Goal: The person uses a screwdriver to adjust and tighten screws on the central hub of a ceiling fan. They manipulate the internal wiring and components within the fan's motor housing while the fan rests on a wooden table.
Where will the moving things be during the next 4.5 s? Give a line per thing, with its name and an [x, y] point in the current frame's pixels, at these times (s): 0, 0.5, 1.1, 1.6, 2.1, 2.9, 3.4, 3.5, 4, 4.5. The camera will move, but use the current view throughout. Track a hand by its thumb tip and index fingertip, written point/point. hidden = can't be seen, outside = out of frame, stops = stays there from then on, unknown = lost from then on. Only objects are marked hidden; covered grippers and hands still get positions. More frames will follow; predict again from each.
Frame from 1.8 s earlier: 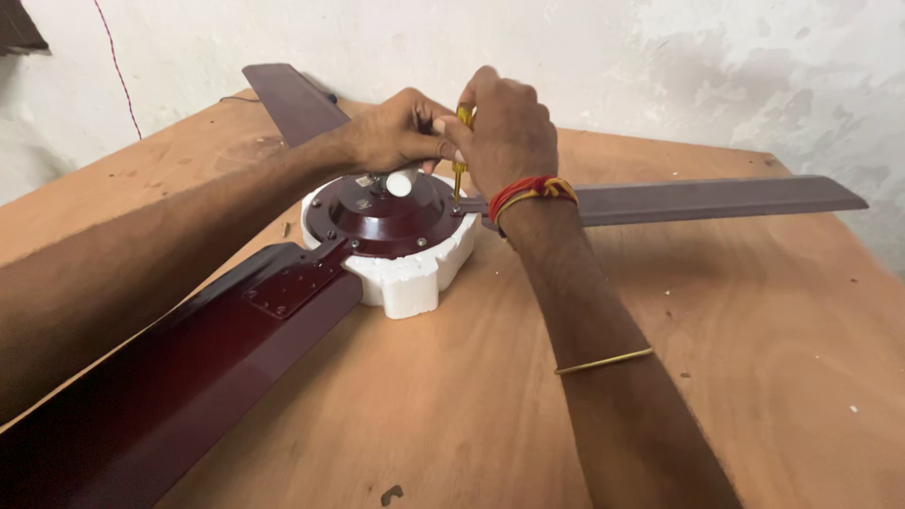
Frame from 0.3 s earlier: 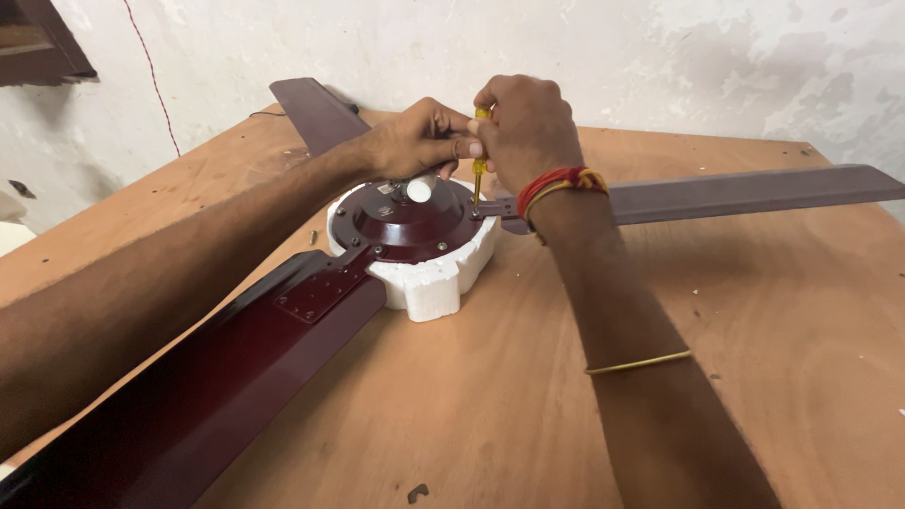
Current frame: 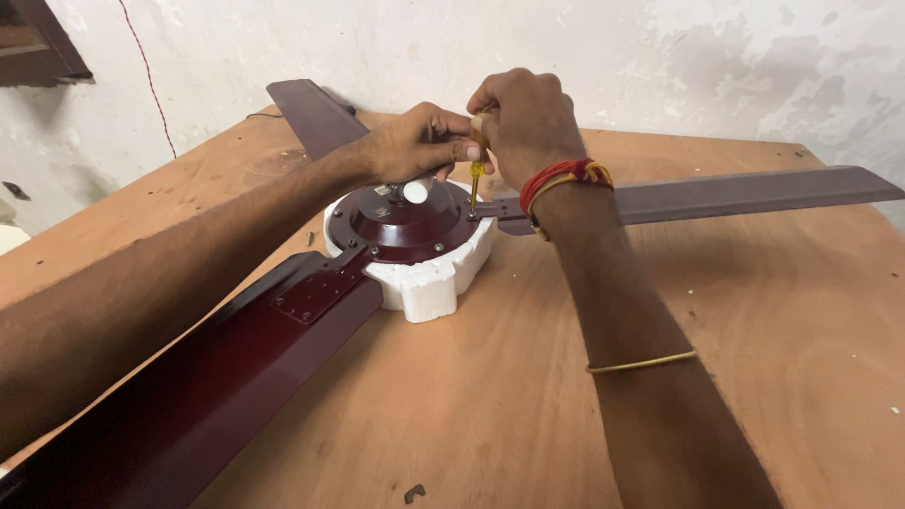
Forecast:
yellow screwdriver: [478, 158] [474, 158] [472, 159] [473, 162] [472, 161] [472, 163] [473, 164] [473, 166] [472, 167] [482, 135]
left hand: [482, 154]/[485, 164] [482, 155]/[489, 161] [483, 157]/[479, 168] [482, 155]/[486, 164] [481, 159]/[481, 163] [479, 161]/[471, 173] [481, 160]/[471, 173] [479, 160]/[463, 180] [478, 161]/[466, 178] [475, 148]/[477, 165]
right hand: [481, 116]/[476, 113] [480, 114]/[477, 111] [479, 112]/[474, 114] [474, 120]/[473, 120] [473, 114]/[473, 120] [470, 130]/[466, 120] [460, 133]/[476, 136] [459, 147]/[476, 131] [458, 136]/[482, 136] [485, 78]/[497, 70]

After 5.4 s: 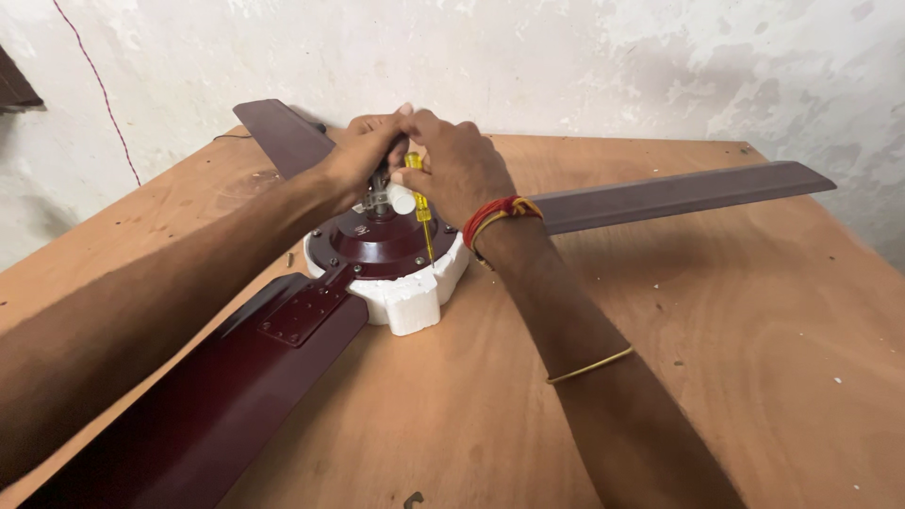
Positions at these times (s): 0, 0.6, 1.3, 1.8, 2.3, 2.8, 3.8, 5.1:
yellow screwdriver: [421, 206] [424, 176] [432, 211] [431, 217] [426, 214] [425, 209] [428, 218] [429, 207]
left hand: [411, 112]/[420, 141] [374, 205]/[389, 169] [368, 200]/[388, 170] [371, 202]/[386, 172] [371, 202]/[386, 171] [369, 197]/[385, 177] [371, 199]/[387, 179] [371, 202]/[376, 165]
right hand: [389, 175]/[403, 127] [444, 140]/[446, 141] [440, 218]/[451, 208] [439, 221]/[447, 211] [433, 203]/[439, 208] [427, 211]/[441, 212] [421, 223]/[431, 206] [446, 195]/[445, 180]

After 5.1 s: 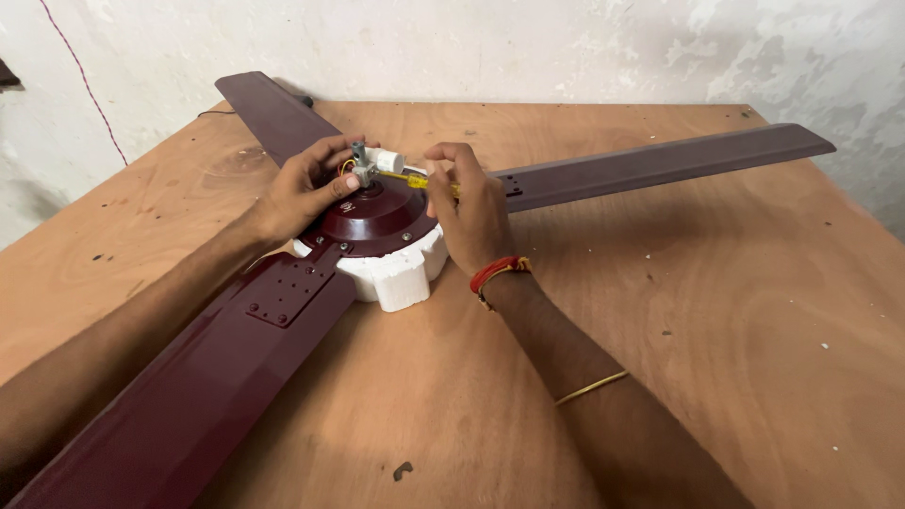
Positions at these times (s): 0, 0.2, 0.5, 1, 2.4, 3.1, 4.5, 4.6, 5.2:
left hand: [357, 178]/[362, 139] [357, 180]/[363, 140] [360, 181]/[368, 146] [361, 179]/[377, 157] [358, 179]/[367, 158] stops
right hand: [433, 169]/[431, 152] [421, 188]/[436, 140] [420, 170]/[433, 148] [420, 173]/[425, 172] [416, 178]/[423, 156] [411, 173]/[428, 177] [431, 180]/[438, 149] [440, 173]/[440, 152] [436, 173]/[454, 147]

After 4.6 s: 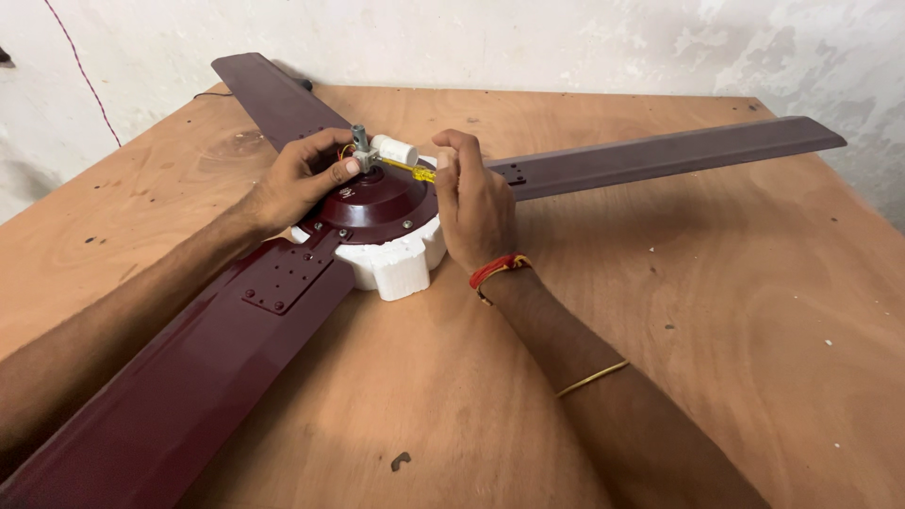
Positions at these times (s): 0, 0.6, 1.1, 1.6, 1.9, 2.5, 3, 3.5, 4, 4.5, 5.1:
yellow screwdriver: [420, 173] [423, 168] [424, 160] [420, 170] [417, 167] [448, 148] [436, 165] [443, 159] [460, 148] [478, 148] [481, 148]
white capacitor with connector and wires: [397, 151] [397, 151] [395, 151] [397, 153] [396, 152] [402, 161] [400, 155] [413, 141] [432, 129] [450, 125] [453, 125]
right hand: [443, 159]/[443, 137] [438, 159]/[457, 132] [445, 153]/[450, 131] [440, 157]/[440, 139] [429, 173]/[443, 135] [438, 152]/[436, 128] [411, 173]/[423, 142] [432, 160]/[436, 131] [449, 157]/[455, 117] [467, 150]/[476, 115] [469, 150]/[479, 118]

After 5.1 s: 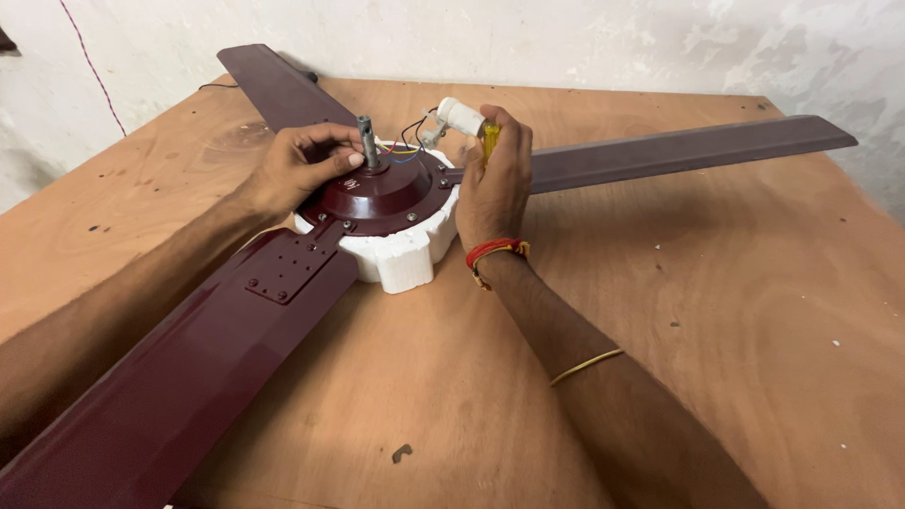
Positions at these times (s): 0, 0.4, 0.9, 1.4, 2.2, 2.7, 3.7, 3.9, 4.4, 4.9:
yellow screwdriver: [489, 141] [486, 143] [450, 153] [445, 160] [450, 164] [447, 163] [447, 166] [439, 165] [416, 162] [404, 158]
white capacitor with connector and wires: [461, 117] [456, 119] [417, 133] [412, 137] [417, 134] [417, 140] [415, 147] [410, 142] [401, 145] [394, 142]
left hand: [357, 160]/[367, 148] [347, 161]/[358, 115] [347, 164]/[363, 130] [343, 154]/[365, 137] [380, 101]/[409, 115] [371, 117]/[386, 122] [376, 147]/[382, 131] [387, 167]/[391, 102] [386, 167]/[392, 133] [388, 175]/[389, 129]
right hand: [478, 144]/[488, 111] [473, 143]/[482, 109] [434, 154]/[442, 123] [420, 158]/[437, 134] [427, 161]/[441, 136] [434, 165]/[440, 134] [425, 171]/[435, 147] [425, 163]/[436, 137] [405, 166]/[414, 151] [400, 167]/[410, 160]

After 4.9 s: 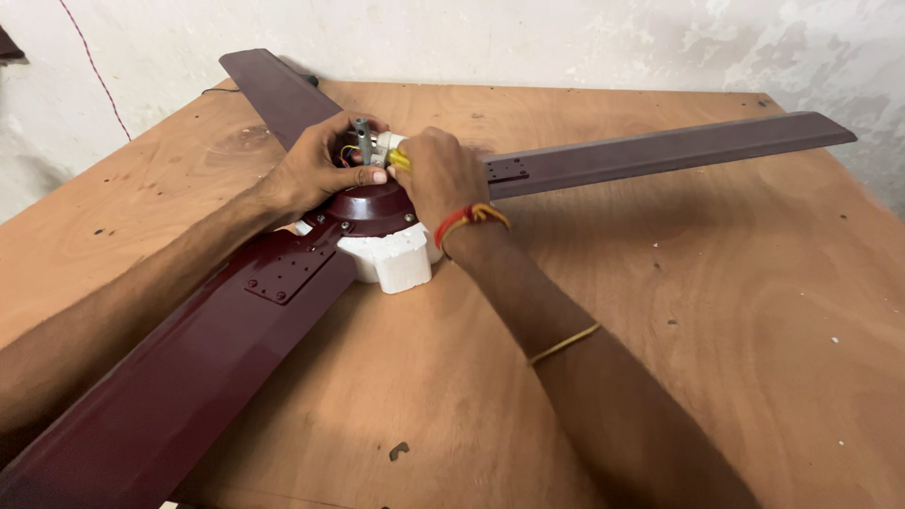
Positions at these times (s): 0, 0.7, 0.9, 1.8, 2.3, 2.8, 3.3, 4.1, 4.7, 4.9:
yellow screwdriver: [400, 161] [425, 132] [424, 135] [416, 143] [422, 142] [425, 137] [434, 147] [434, 137] [425, 142] [428, 143]
white capacitor with connector and wires: [390, 146] [398, 146] [396, 147] [387, 142] [400, 113] [393, 110] [395, 114] [390, 117] stops
left hand: [385, 178]/[386, 132] [381, 170]/[385, 139] [366, 142]/[383, 131] [386, 167]/[369, 146] [382, 161]/[382, 92] [380, 167]/[387, 92] [386, 172]/[388, 97] [387, 166]/[382, 98] [384, 162]/[374, 102] [384, 161]/[375, 101]
right hand: [396, 169]/[406, 163] [413, 143]/[426, 139] [410, 162]/[412, 152] [395, 156]/[398, 149] [399, 152]/[403, 144] [401, 143]/[397, 130] [400, 143]/[397, 136] [403, 142]/[411, 109] [382, 146]/[410, 102] [383, 147]/[412, 110]

